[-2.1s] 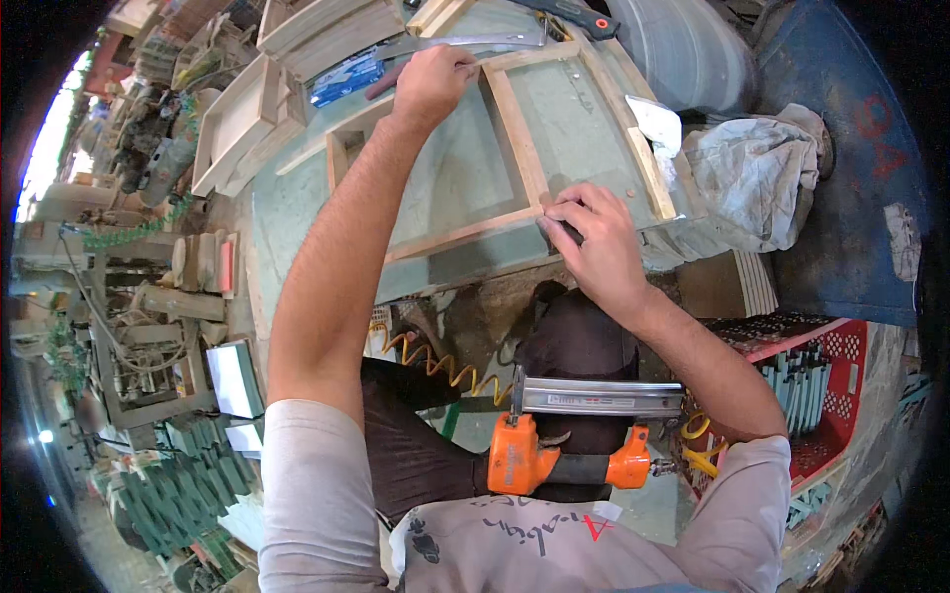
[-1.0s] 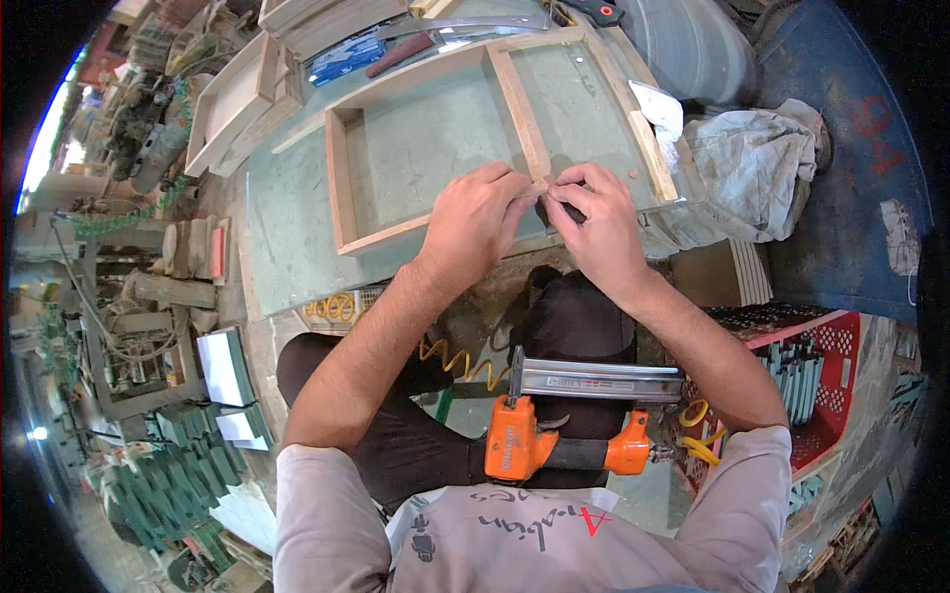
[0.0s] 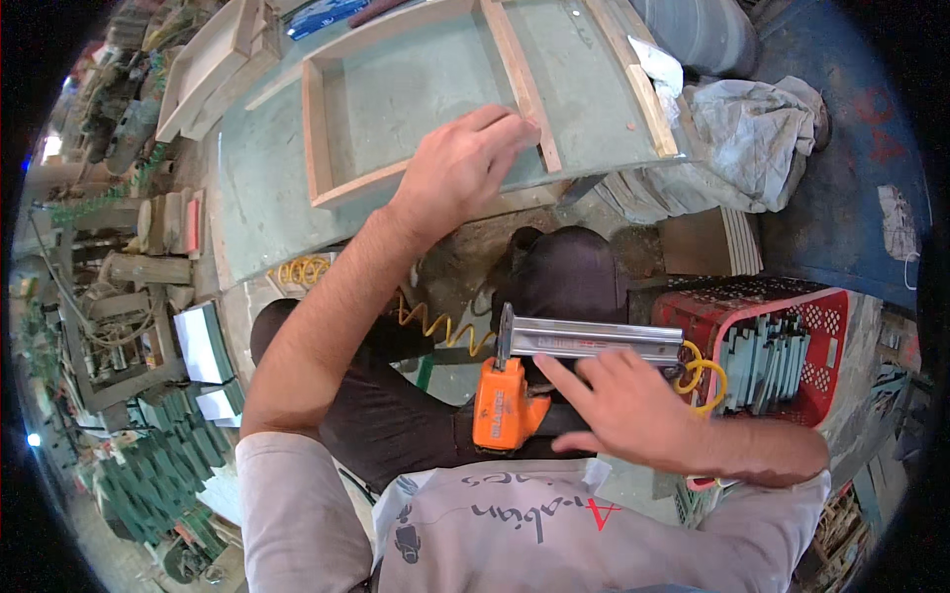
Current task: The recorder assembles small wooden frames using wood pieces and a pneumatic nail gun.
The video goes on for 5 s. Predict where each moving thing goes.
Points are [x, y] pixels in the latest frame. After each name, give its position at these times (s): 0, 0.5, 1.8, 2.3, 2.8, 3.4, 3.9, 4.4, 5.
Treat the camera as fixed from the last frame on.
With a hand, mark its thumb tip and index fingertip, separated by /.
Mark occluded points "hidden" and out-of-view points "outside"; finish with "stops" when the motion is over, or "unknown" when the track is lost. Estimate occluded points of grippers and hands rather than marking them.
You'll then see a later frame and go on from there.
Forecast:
orange pneumatic nail gun: [549, 385] [574, 379] [606, 234] [607, 234] [606, 234] [606, 235] [608, 245] [610, 238] [615, 230]
right hand: [566, 429]/[547, 352] [621, 418]/[588, 356] [664, 290]/[620, 208] [664, 290]/[621, 207] [666, 290]/[620, 207] [662, 288]/[621, 210] [668, 303]/[623, 223] [677, 303]/[625, 215] [691, 283]/[625, 206]

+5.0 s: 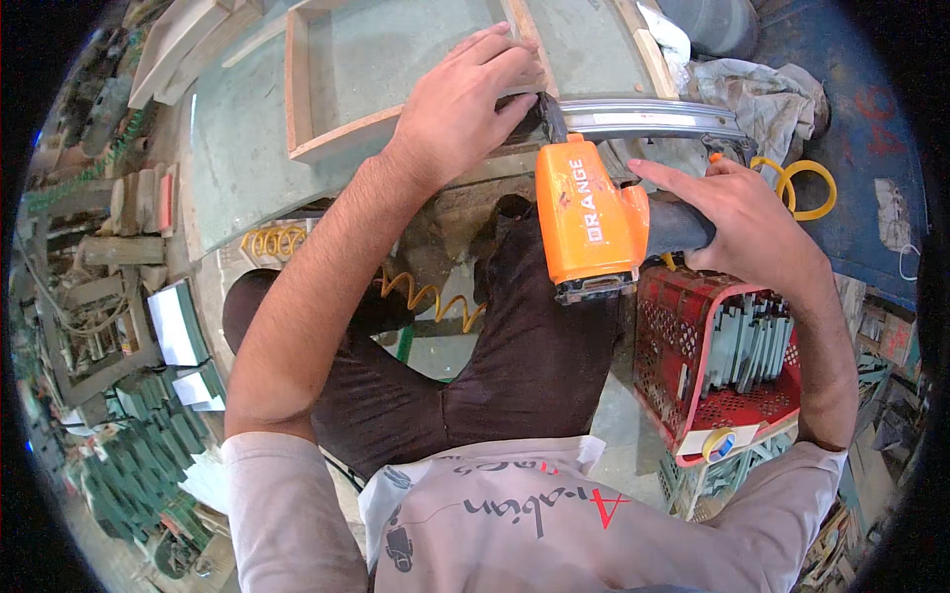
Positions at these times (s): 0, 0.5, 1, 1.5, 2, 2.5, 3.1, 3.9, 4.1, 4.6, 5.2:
orange pneumatic nail gun: [620, 190] [625, 188] [620, 189] [605, 307] [583, 331] [541, 335] [512, 328] [512, 328] [512, 328] [512, 328] [574, 317]
right hand: [695, 251]/[632, 165] [706, 249]/[640, 166] [688, 248]/[635, 166] [656, 352]/[619, 281] [624, 367]/[584, 309] [592, 364]/[570, 263] [344, 126]/[374, 126] [341, 126]/[367, 116] [346, 123]/[370, 105] [537, 332]/[501, 229] [634, 377]/[583, 288]

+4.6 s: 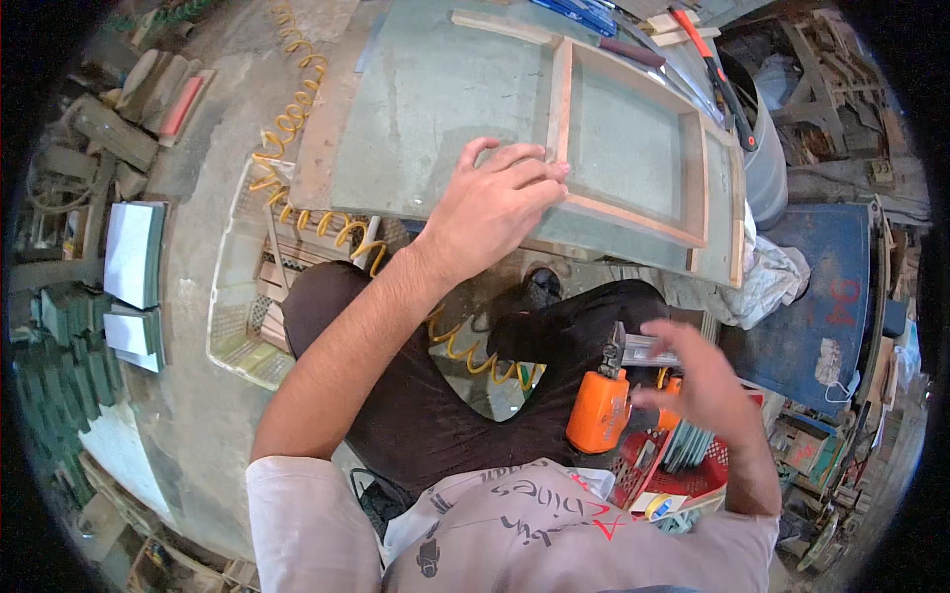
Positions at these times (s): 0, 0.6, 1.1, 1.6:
orange pneumatic nail gun: [623, 391] [624, 390] [582, 312] [574, 304]
left hand: [536, 205]/[554, 190] [528, 200]/[554, 185] [515, 198]/[555, 183] [518, 195]/[556, 184]
right hand: [643, 398]/[651, 327] [644, 440]/[639, 371] [625, 379]/[599, 296] [623, 370]/[593, 285]

